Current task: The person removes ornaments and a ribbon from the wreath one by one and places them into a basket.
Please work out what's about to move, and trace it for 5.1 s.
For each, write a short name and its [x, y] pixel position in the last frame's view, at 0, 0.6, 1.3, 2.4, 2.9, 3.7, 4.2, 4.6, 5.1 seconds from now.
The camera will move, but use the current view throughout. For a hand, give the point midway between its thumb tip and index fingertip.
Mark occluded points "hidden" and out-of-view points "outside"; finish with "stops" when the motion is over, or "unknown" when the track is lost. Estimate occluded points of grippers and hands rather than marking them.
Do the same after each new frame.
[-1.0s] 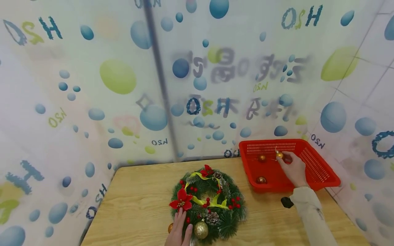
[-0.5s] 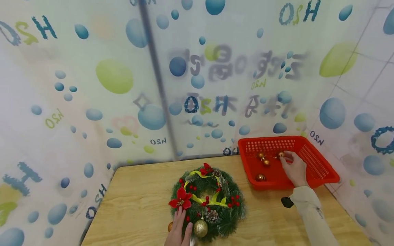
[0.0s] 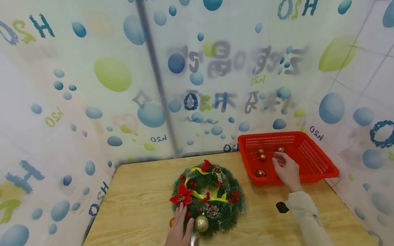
pale gold glitter ball ornament: [201, 223] [201, 223] [201, 223] [201, 223] [201, 223] [205, 223] [211, 222] [218, 220] [223, 219]
orange-gold ball ornament: [172, 222] [172, 222] [172, 222] [172, 222] [172, 222] [175, 223] [178, 228] hidden hidden
right hand: [270, 156] [262, 164] [250, 175] [235, 193] [232, 198] [225, 207] [226, 204] [227, 198] [228, 194]

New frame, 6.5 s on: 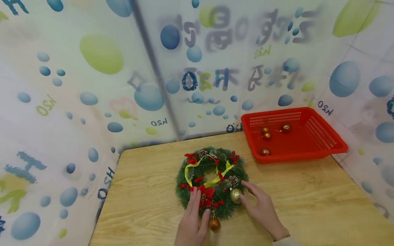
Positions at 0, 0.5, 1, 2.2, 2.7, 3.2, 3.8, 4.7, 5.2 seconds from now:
pale gold glitter ball ornament: [236, 195] [236, 195] [237, 195] [240, 180] [242, 179] [241, 179] [239, 178] [230, 173] [230, 168]
orange-gold ball ornament: [214, 223] [214, 223] [216, 222] [235, 214] stops
left hand: [201, 200] [191, 191] [192, 193] [204, 206] [198, 204] [194, 196] stops
right hand: [237, 189] [234, 196] [233, 195] [235, 178] [240, 179] [240, 179] [238, 178] [229, 174] [228, 169]

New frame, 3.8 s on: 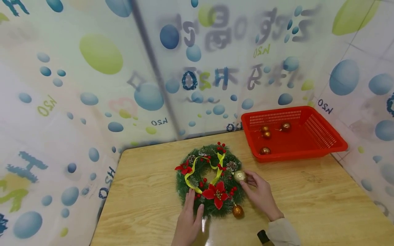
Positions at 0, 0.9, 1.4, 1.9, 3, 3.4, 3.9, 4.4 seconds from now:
pale gold glitter ball ornament: [239, 176] [230, 172] [229, 167] [230, 163] [246, 152] [253, 146] [274, 134] [279, 128]
right hand: [238, 177] [230, 173] [228, 168] [230, 164] [243, 153] [251, 146] [270, 134] [279, 127]

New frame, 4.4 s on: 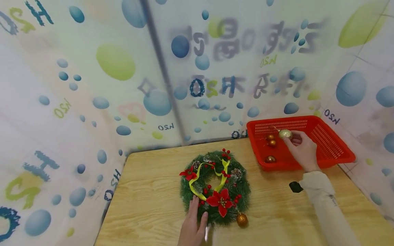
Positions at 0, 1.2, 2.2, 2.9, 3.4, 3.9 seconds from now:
pale gold glitter ball ornament: [285, 135] [282, 158] stops
right hand: [285, 135] [300, 132] [270, 166] [254, 174] [246, 179] [237, 187]

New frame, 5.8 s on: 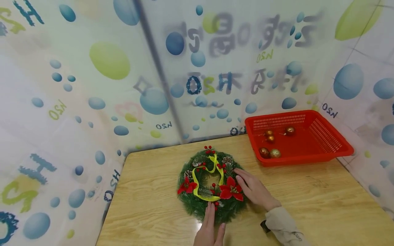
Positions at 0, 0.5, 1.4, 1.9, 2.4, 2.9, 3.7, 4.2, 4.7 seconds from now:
orange-gold ball ornament: [242, 217] [242, 217] [254, 191] [252, 187] [252, 187] [252, 184] [252, 177] [255, 171] [261, 161]
left hand: [217, 212] [195, 200] [194, 197] [194, 197] unknown
right hand: [233, 174] [251, 181] [249, 191] [248, 187] [249, 187] [249, 183] [247, 177] [252, 171] [256, 161]

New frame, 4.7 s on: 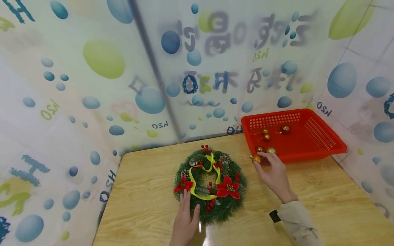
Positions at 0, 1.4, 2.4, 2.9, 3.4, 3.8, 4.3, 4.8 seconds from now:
orange-gold ball ornament: [257, 159] [275, 140] [284, 129] [286, 126] [288, 126] [287, 127] [277, 149] [277, 149]
right hand: [253, 159] [271, 139] [281, 128] [284, 125] [285, 125] [284, 127] [286, 128] [288, 128]

